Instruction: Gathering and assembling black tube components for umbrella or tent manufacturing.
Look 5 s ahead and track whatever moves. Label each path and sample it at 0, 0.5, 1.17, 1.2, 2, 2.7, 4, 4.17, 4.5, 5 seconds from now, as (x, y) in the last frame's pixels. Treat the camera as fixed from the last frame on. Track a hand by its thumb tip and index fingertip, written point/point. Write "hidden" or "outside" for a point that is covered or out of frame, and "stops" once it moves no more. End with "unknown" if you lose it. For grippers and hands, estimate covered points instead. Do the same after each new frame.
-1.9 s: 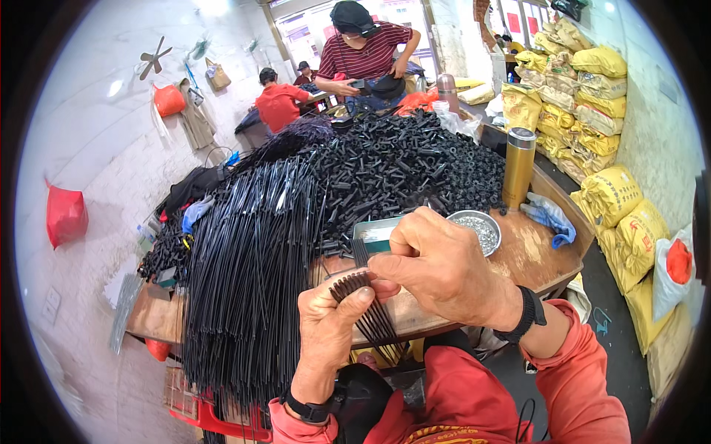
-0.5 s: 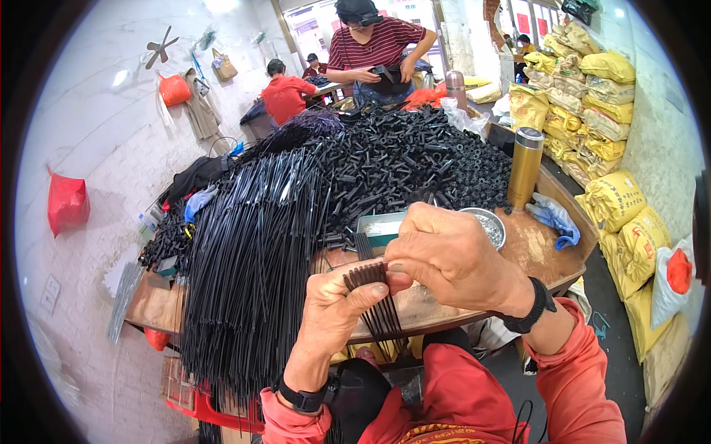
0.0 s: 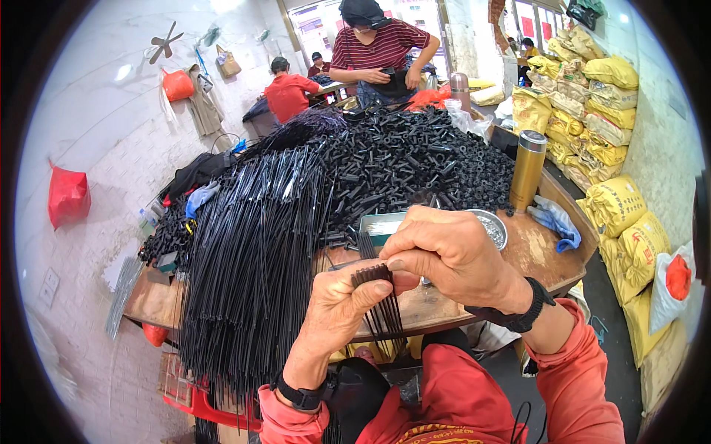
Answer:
bundle of black umbrella ribs: (382, 311) (382, 313) (387, 312) (388, 313) (400, 331) (400, 334) stops
thin metal wire: hidden hidden hidden hidden (506, 363) (508, 387) (482, 435) stops
left hand: (388, 283)/(401, 268) (385, 292)/(401, 272) (403, 320)/(396, 300) (402, 324)/(394, 304) (404, 350)/(413, 334) (402, 353)/(414, 340) (406, 364)/(420, 352) (407, 365)/(420, 352) (407, 365)/(419, 353) (401, 365)/(418, 351)
right hand: (396, 264)/(393, 254) (391, 269)/(378, 259) (375, 276)/(381, 263) (378, 270)/(384, 256) (383, 267)/(403, 262) (380, 267)/(403, 258) (407, 233)/(405, 235) (416, 240)/(414, 242) (411, 241)/(414, 243) (410, 241)/(411, 243)

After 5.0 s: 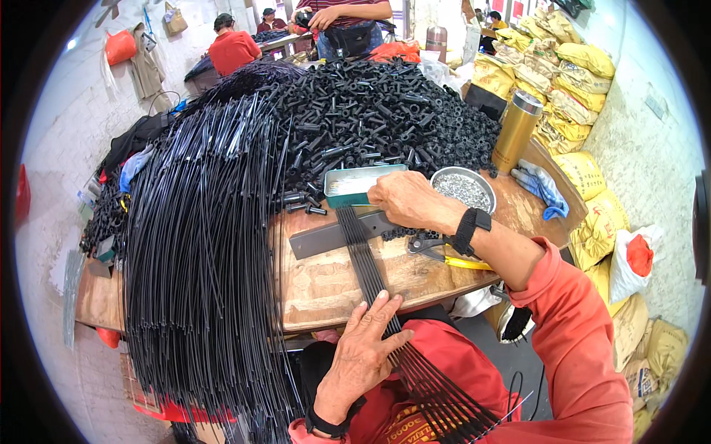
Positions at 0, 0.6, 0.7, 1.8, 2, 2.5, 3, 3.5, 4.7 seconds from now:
bundle of black umbrella ribs: (388, 319) (384, 318) (383, 319) (380, 316) (379, 317) (376, 312) (375, 311) hidden (376, 303)
thin metal wire: (500, 422) (468, 425) (476, 431) (458, 428) (446, 425) (415, 415) (394, 426) hidden (423, 390)
right hand: (386, 202)/(387, 203) (386, 200)/(387, 200) (389, 200)/(387, 199) (382, 197)/(380, 199) (380, 200)/(382, 203) (390, 198)/(387, 198) (388, 203)/(384, 202) (382, 198)/(377, 195) (379, 196)/(372, 192)

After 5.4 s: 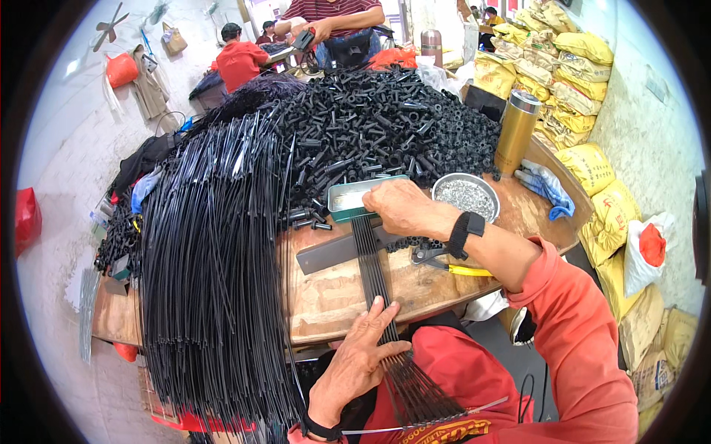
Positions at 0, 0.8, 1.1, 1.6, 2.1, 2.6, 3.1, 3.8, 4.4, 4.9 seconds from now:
thin metal wire: (431, 422) (429, 426) (434, 426) (406, 437) (397, 429) (387, 421) (380, 418) (251, 420) (341, 428) (406, 423)
right hand: (384, 212)/(377, 208) (395, 211)/(387, 206) (390, 212)/(386, 207) (386, 210)/(383, 206) (381, 214)/(378, 211) (386, 213)/(385, 209) (390, 216)/(386, 214) (373, 215)/(372, 211) (365, 213)/(365, 209) (373, 208)/(368, 207)

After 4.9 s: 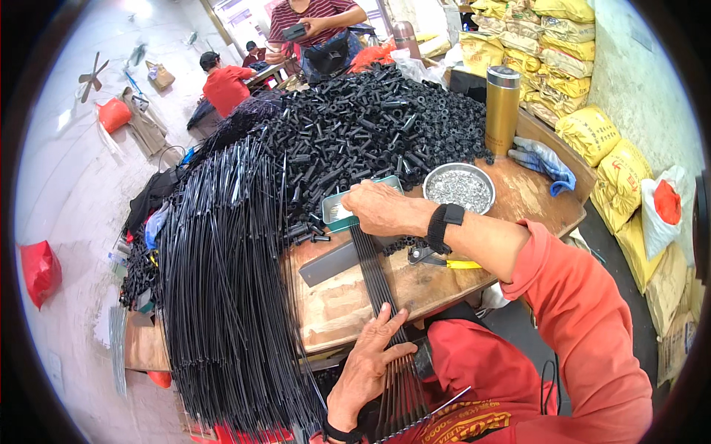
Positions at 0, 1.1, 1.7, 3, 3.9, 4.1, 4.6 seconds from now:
bundle of black umbrella ribs: (389, 322) (398, 326) (397, 324) (397, 328) (396, 329) (397, 329) (402, 328)
thin metal wire: (420, 421) (499, 418) (497, 423) (500, 429) (494, 429) (493, 429) (490, 434)
thin metal wire: hidden (350, 200) (377, 216) (375, 221) (371, 222) (375, 224) (363, 223)
right hand: (368, 214)/(362, 213) (371, 195)/(374, 194) (402, 212)/(399, 211) (396, 211)/(398, 212) (390, 213)/(388, 212) (395, 212)/(389, 210) (388, 217)/(374, 218)

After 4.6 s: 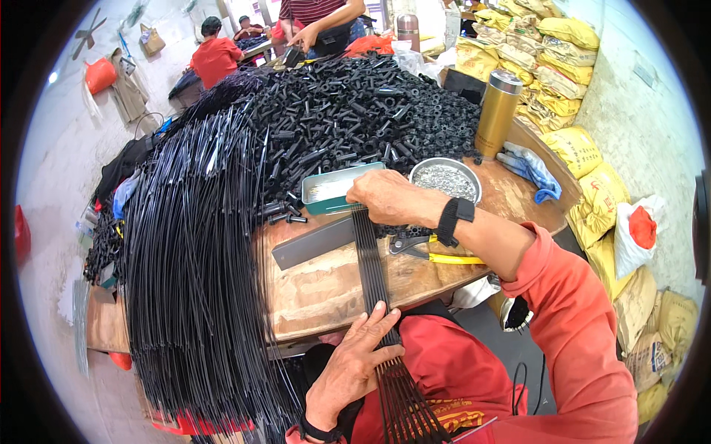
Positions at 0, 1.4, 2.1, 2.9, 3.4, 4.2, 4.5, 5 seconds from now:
bundle of black umbrella ribs: (381, 320) (352, 348) (550, 252) (360, 351) (342, 350) (362, 339) (356, 320) (369, 352)
thin metal wire: (471, 432) (486, 347) (597, 186) hidden hidden hidden hidden hidden
thin metal wire: (347, 206) hidden hidden (385, 347) (351, 332) (350, 337) (356, 338) (364, 340)
left hand: (381, 368)/(402, 353) (299, 329)/(300, 321) outside/(498, 436) (401, 363)/(361, 319) (351, 342)/(368, 340) (374, 332)/(387, 329) (382, 333)/(393, 331) (367, 332)/(380, 333)
right hand: (373, 203)/(358, 202) (484, 388)/(432, 389) (551, 226)/(534, 241) (363, 373)/(357, 359) (393, 350)/(409, 340) (393, 261)/(333, 294) (347, 353)/(355, 305) (389, 297)/(374, 283)

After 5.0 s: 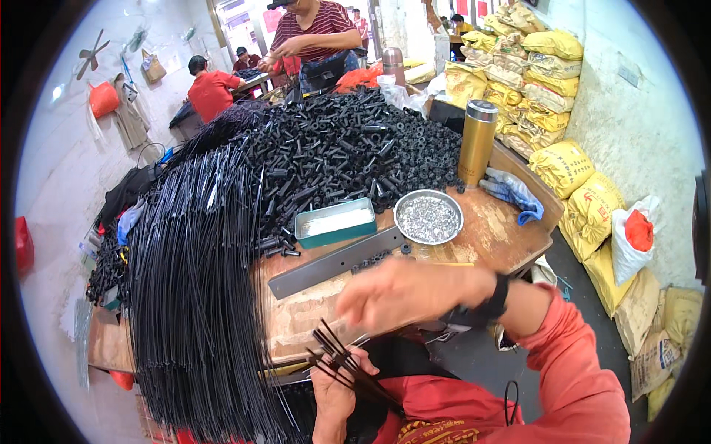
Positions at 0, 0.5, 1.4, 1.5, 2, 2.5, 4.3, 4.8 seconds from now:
thin metal wire: (350, 365) (358, 367) (345, 359) (346, 360) (342, 359) (339, 358) (350, 349) hidden
black plastic tube runner: hidden hidden (399, 148) (399, 174) (391, 169) (382, 163) hidden (447, 242)
left hand: (351, 357)/(363, 358) (359, 366)/(363, 376) (352, 367)/(357, 364) (353, 368)/(358, 366) (355, 363)/(351, 360) (349, 361)/(345, 359) (359, 355)/(361, 351) (352, 356)/(353, 351)
right hand: (361, 324)/(349, 312) (396, 146)/(380, 137) (388, 136)/(398, 142) (386, 160)/(396, 168) (364, 196)/(376, 182) (368, 194)/(372, 186) (472, 87)/(438, 81) (424, 189)/(393, 186)

